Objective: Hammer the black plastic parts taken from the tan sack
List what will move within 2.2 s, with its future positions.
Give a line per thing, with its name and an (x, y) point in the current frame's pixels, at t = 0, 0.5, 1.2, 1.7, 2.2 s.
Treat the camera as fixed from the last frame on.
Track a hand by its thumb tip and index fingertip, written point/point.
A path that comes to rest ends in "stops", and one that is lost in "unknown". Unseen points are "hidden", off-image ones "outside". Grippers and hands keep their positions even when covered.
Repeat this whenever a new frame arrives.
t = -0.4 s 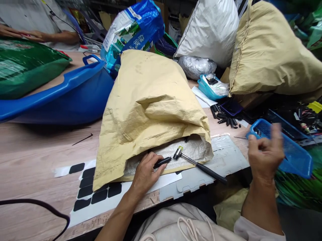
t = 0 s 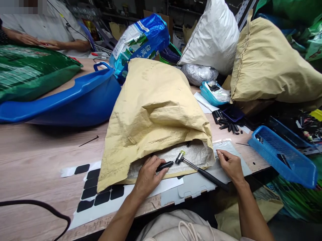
right hand: (217, 152)/(215, 152) (216, 153)/(213, 148) (216, 149)/(214, 151) (210, 153)/(212, 159) (207, 149)/(208, 154)

